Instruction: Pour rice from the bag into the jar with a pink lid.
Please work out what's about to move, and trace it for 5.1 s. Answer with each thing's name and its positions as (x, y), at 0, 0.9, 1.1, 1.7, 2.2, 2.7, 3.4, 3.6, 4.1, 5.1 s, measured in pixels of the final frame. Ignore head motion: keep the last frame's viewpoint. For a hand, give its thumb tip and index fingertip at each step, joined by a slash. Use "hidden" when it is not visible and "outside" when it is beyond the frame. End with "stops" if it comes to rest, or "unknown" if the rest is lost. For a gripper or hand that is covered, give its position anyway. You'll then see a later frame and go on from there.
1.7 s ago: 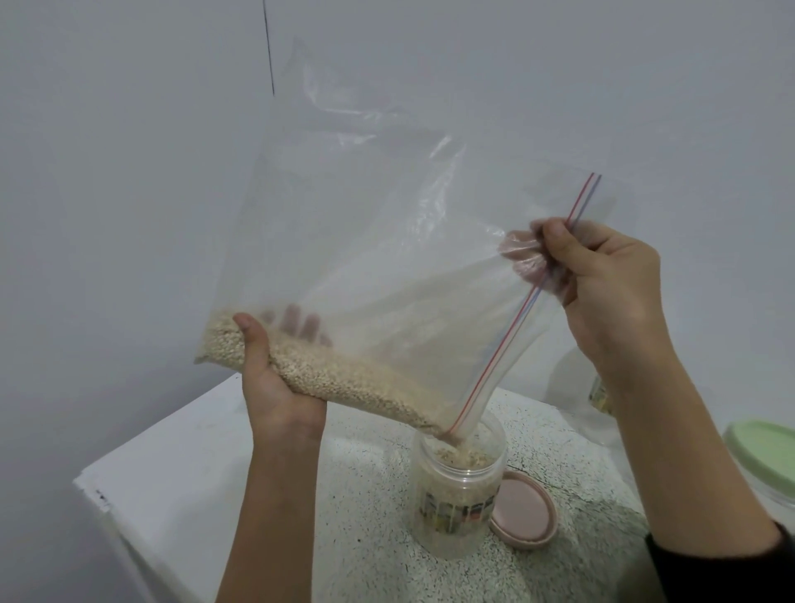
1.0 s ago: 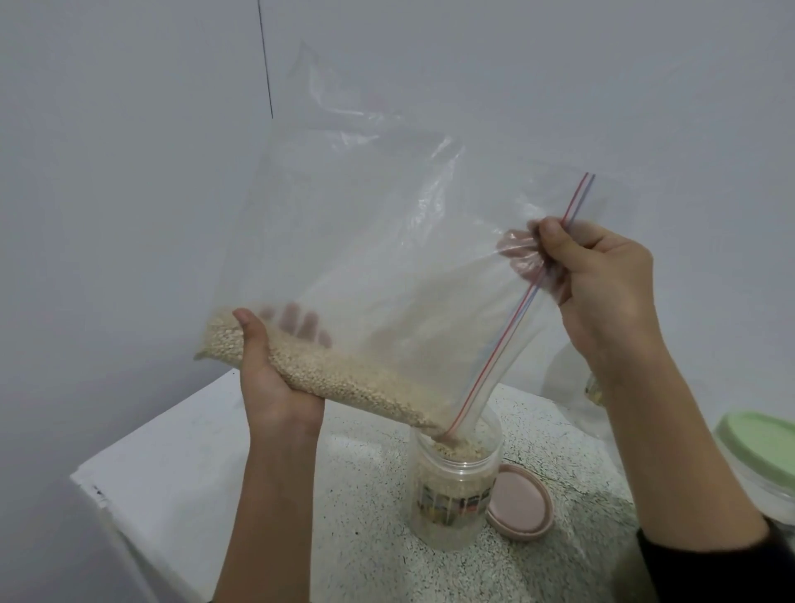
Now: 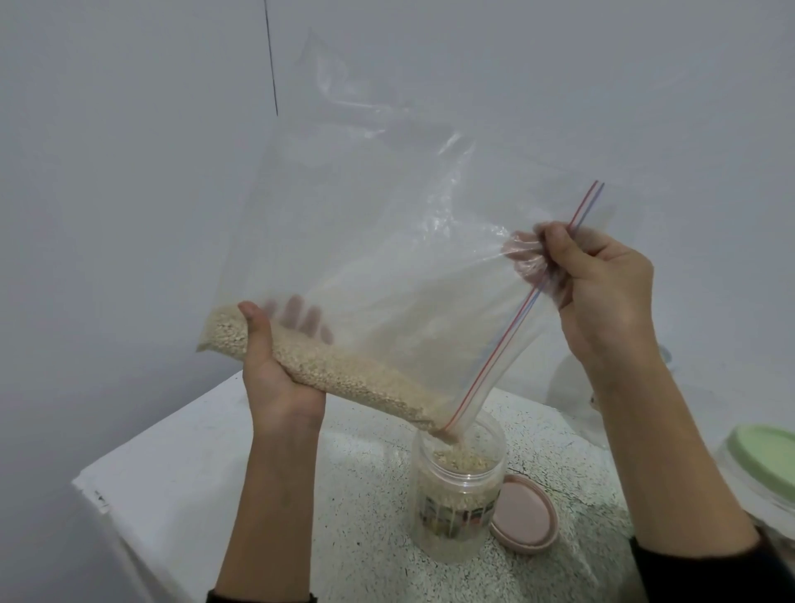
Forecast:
large clear zip bag with red seal: (388, 259) (386, 259) (389, 258) (399, 267) (399, 282) (404, 286) (409, 277) (410, 270) (419, 268) (406, 275)
left hand: (254, 296)/(276, 297) (245, 296)/(270, 299) (250, 291)/(274, 296) (263, 306)/(290, 309) (257, 312)/(283, 320) (262, 315)/(291, 322) (248, 316)/(280, 309) (243, 311)/(278, 300) (257, 311)/(289, 302) (239, 294)/(270, 291)
right hand: (548, 229)/(537, 230) (550, 230)/(538, 231) (554, 230)/(542, 230) (558, 234)/(549, 235) (550, 247)/(540, 248) (553, 243)/(546, 244) (562, 245)/(550, 244) (563, 243)/(550, 241) (568, 236)/(554, 235) (564, 248)/(551, 245)

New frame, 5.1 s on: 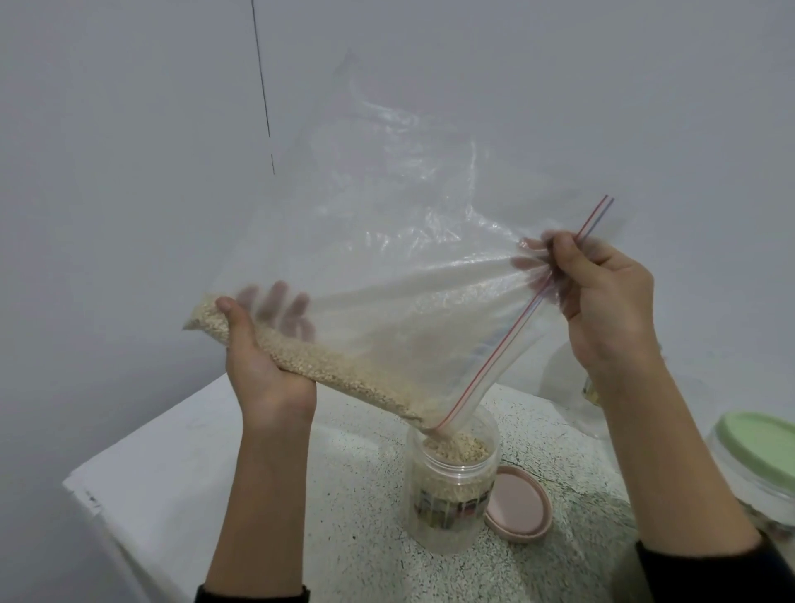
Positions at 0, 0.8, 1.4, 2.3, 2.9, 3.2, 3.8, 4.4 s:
large clear zip bag with red seal: (397, 267) (405, 260) (405, 257) (400, 272) (417, 272) (409, 283) (405, 275) (411, 269)
left hand: (228, 289)/(260, 285) (233, 300)/(261, 295) (254, 285)/(253, 283) (245, 274)/(241, 273) (263, 282)/(262, 280) (263, 280)/(262, 279) (254, 265)/(263, 265) (257, 264)/(257, 261)
right hand: (556, 238)/(542, 236) (561, 226)/(549, 226) (567, 229)/(556, 227) (564, 241)/(550, 241) (577, 234)/(567, 234) (567, 249)/(557, 247) (569, 245)/(560, 245) (575, 247)/(566, 248)

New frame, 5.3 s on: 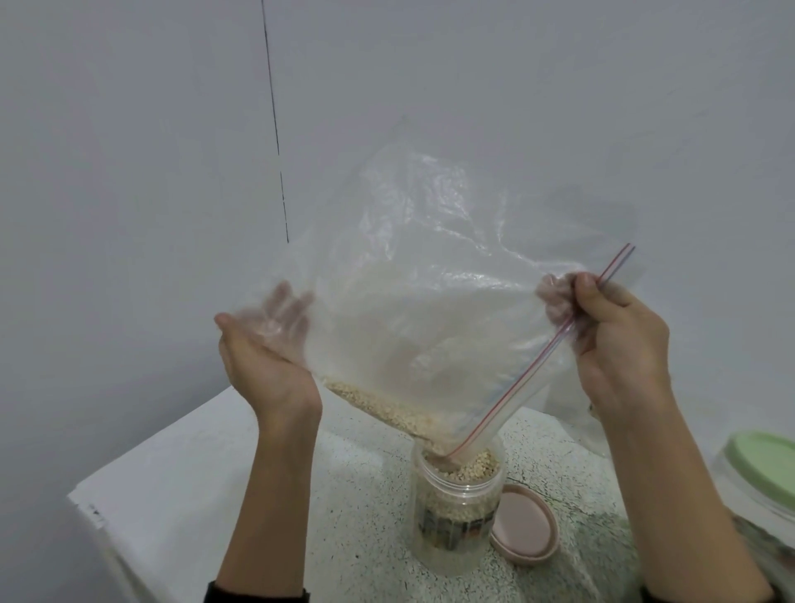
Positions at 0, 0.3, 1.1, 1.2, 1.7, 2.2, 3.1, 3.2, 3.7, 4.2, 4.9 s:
large clear zip bag with red seal: (425, 302) (431, 302) (433, 301) (433, 303) (439, 299) (447, 305) (456, 311) (455, 310) (469, 314) (481, 351) (495, 366)
left hand: (222, 313)/(257, 304) (241, 312)/(246, 304) (232, 317)/(250, 313) (231, 323)/(254, 314) (326, 360)/(353, 356) (352, 355)/(354, 366) (350, 347)/(374, 342) (372, 366)/(393, 361) (398, 377)/(414, 376) (391, 373)/(412, 379) (410, 392)/(428, 389)
right hand: (573, 276)/(566, 274) (577, 274)/(568, 273) (582, 276)/(574, 274) (580, 277)/(573, 277) (573, 277)/(567, 277) (586, 285)/(578, 286) (600, 302)/(594, 300) (601, 306)/(596, 302) (611, 316)/(608, 312) stops

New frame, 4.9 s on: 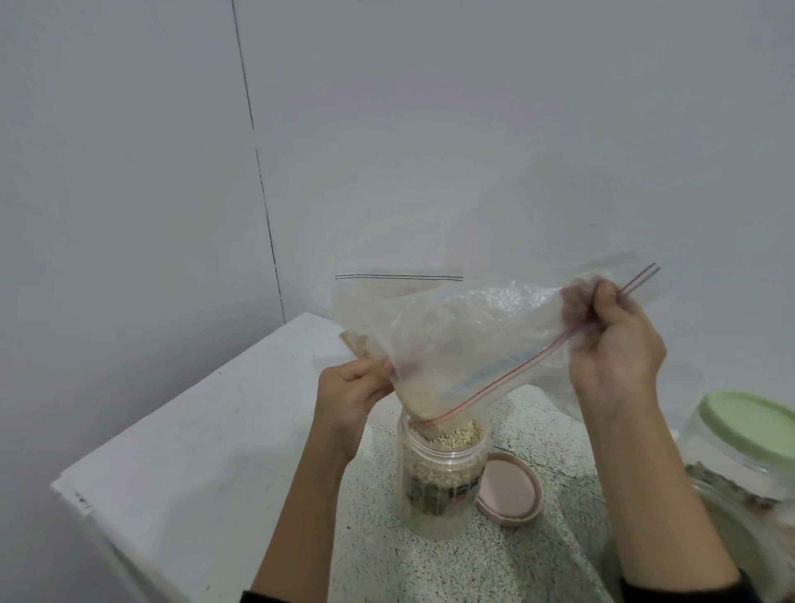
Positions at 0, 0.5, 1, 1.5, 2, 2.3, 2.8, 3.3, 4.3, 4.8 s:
large clear zip bag with red seal: (478, 336) (480, 337) (480, 340) (485, 341) (490, 335) (490, 334) (498, 339) (488, 327) (750, 211) outside
left hand: (394, 365)/(412, 362) (393, 351)/(415, 359) (385, 359)/(412, 361) (401, 371)/(399, 371) (413, 369)/(425, 373) (426, 371)/(427, 369) (424, 392)/(421, 388) (410, 353)/(404, 312) (463, 228)/(462, 212) outside
right hand: (593, 283)/(591, 280) (597, 286)/(597, 282) (596, 289)/(596, 284) (600, 289)/(600, 286) (604, 289)/(609, 288) (604, 287)/(609, 286) (615, 294)/(622, 292) (621, 264)/(627, 261) outside outside

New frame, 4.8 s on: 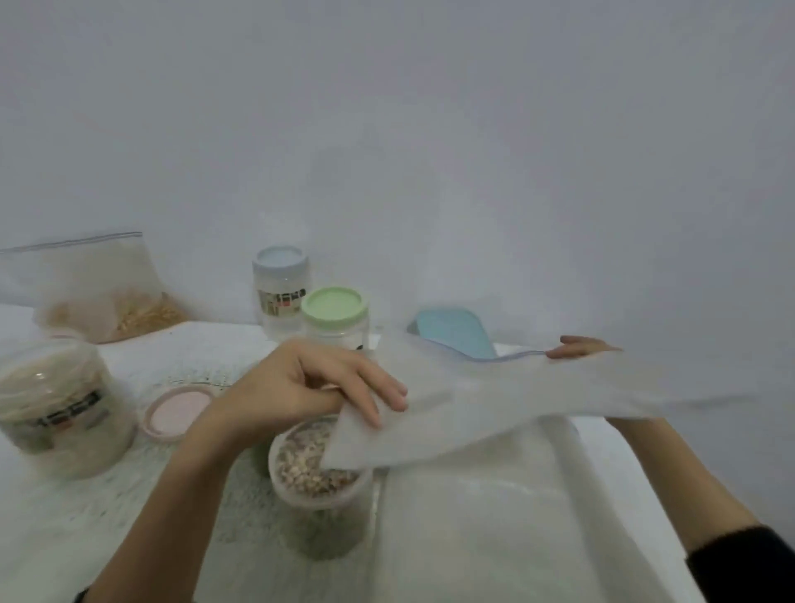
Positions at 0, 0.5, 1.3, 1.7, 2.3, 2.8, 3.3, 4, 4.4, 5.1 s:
large clear zip bag with red seal: (509, 398) (510, 518) (508, 527) (504, 522) (460, 426) hidden hidden hidden hidden hidden
clear labeled rice jar: (62, 413) (62, 413) (62, 413) (62, 413) (62, 413) (62, 413) (63, 421) (63, 425) (64, 422) (80, 419)
pink lid: (180, 412) (180, 412) (180, 412) (180, 412) (180, 412) (180, 422) (14, 349) outside (6, 355) (15, 352)
left hand: (358, 407)/(381, 417) (412, 459)/(461, 474) (484, 440)/(447, 397) (471, 421)/(442, 394) (176, 270)/(179, 250) (57, 309)/(65, 297) outside/(39, 308) outside/(36, 328) outside/(39, 328) (23, 303)/(86, 323)
right hand: (552, 358)/(550, 349) (585, 422)/(574, 397) (513, 430)/(531, 402) (530, 424)/(539, 402) (197, 313)/(191, 307) (170, 451)/(160, 393) outside/(74, 327) outside/(9, 358) outside/(8, 345) (0, 398)/(17, 339)

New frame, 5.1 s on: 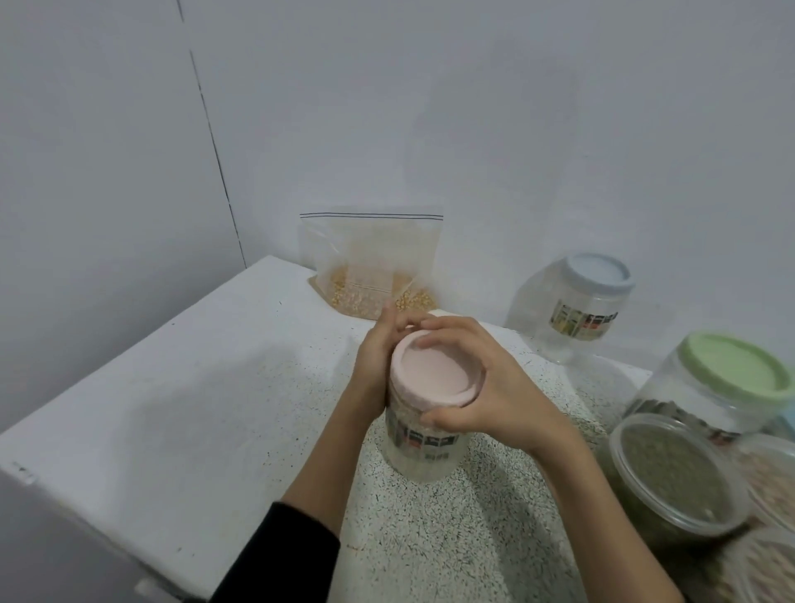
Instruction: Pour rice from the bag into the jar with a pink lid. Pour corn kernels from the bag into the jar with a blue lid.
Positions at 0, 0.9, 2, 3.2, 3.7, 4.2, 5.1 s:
clear labeled rice jar: (426, 429) (432, 427) (592, 377) stops
pink lid: (436, 370) (440, 368) (614, 325) (615, 333) stops
clear jar with blue lid: (585, 307) (585, 307) (585, 307) (386, 352) (375, 367) (373, 383) (376, 388)
left hand: (397, 298)/(438, 326) (393, 306)/(439, 338) (472, 298)/(497, 311) (414, 375)/(368, 308) (394, 392)/(349, 323) (392, 408)/(356, 324) (390, 411)/(357, 324)
right hand: (418, 417)/(413, 345) (418, 394)/(434, 305) (585, 352)/(577, 292) (343, 352)/(390, 285) (329, 369)/(381, 298) (360, 387)/(392, 301) (388, 354)/(408, 320)

